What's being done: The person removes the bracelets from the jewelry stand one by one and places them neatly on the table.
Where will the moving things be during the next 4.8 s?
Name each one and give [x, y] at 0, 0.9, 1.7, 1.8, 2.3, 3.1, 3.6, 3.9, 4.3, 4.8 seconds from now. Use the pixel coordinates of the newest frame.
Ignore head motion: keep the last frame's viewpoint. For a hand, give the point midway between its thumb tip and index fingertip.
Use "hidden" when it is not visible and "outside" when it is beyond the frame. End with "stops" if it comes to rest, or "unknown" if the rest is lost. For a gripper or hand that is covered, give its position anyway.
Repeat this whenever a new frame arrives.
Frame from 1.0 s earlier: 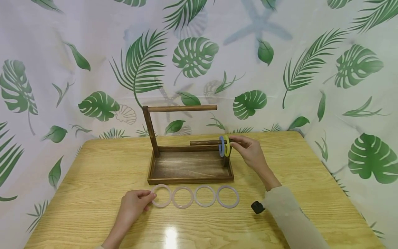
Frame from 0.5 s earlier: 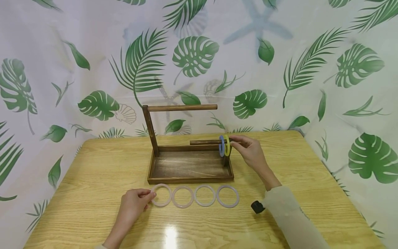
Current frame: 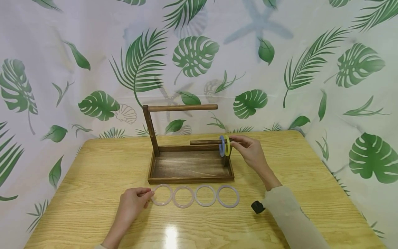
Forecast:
left hand: [163, 187] [167, 173] [186, 163] [188, 161] [201, 158] [215, 154] [220, 150] [222, 150] [227, 150] [229, 150]

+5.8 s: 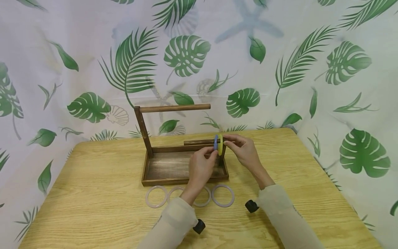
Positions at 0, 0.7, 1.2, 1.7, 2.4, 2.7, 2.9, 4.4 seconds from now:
blue bracelet: [216, 145] [210, 146] [205, 146] [201, 147] [198, 148] [197, 148] [196, 148] [180, 152]
left hand: [222, 148] [215, 148] [209, 149] [204, 149] [200, 148] [198, 148] [198, 148] [181, 149]

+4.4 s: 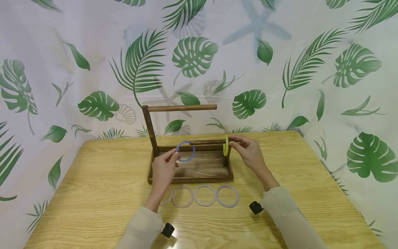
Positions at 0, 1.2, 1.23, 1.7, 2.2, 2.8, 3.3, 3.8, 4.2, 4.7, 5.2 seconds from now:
blue bracelet: [185, 151] [167, 155] [166, 155] [159, 157] [150, 159] [144, 161] [136, 165] [129, 173] [127, 178] [130, 186] [133, 189]
left hand: [187, 148] [169, 152] [169, 152] [163, 155] [154, 156] [148, 158] [140, 162] [134, 169] [132, 174] [135, 181] [138, 184]

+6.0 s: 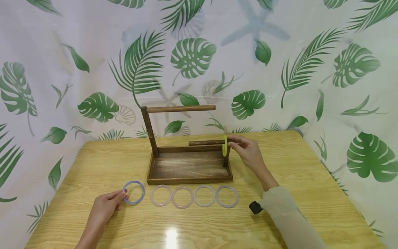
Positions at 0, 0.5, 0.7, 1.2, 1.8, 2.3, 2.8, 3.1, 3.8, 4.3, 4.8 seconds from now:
left hand: [138, 187] [140, 187] [141, 187] [143, 189] [143, 189] [143, 189] [143, 190] [142, 188] [150, 175] [165, 166] [183, 160]

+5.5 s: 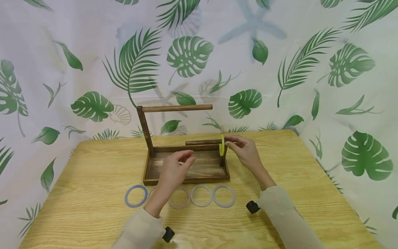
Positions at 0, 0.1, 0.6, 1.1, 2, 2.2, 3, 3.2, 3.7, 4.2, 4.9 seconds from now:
yellow bracelet: [222, 145] [222, 145] [222, 145] [222, 145] [223, 144] [223, 144] [223, 145] [221, 146] [220, 146] [218, 147] [213, 148]
left hand: [202, 152] [204, 152] [218, 147] [222, 146] [228, 147] [229, 147] [228, 147] [227, 147] [223, 148] [220, 148] [214, 147]

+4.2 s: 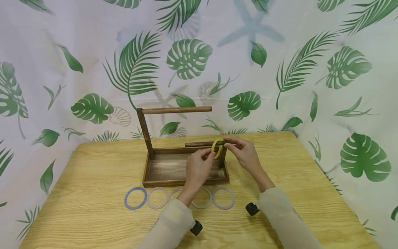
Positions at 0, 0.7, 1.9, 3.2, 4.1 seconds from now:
yellow bracelet: [217, 149] [212, 149] [206, 150] [198, 151] [193, 152]
left hand: [219, 149] [213, 149] [207, 149] [200, 149] [195, 148]

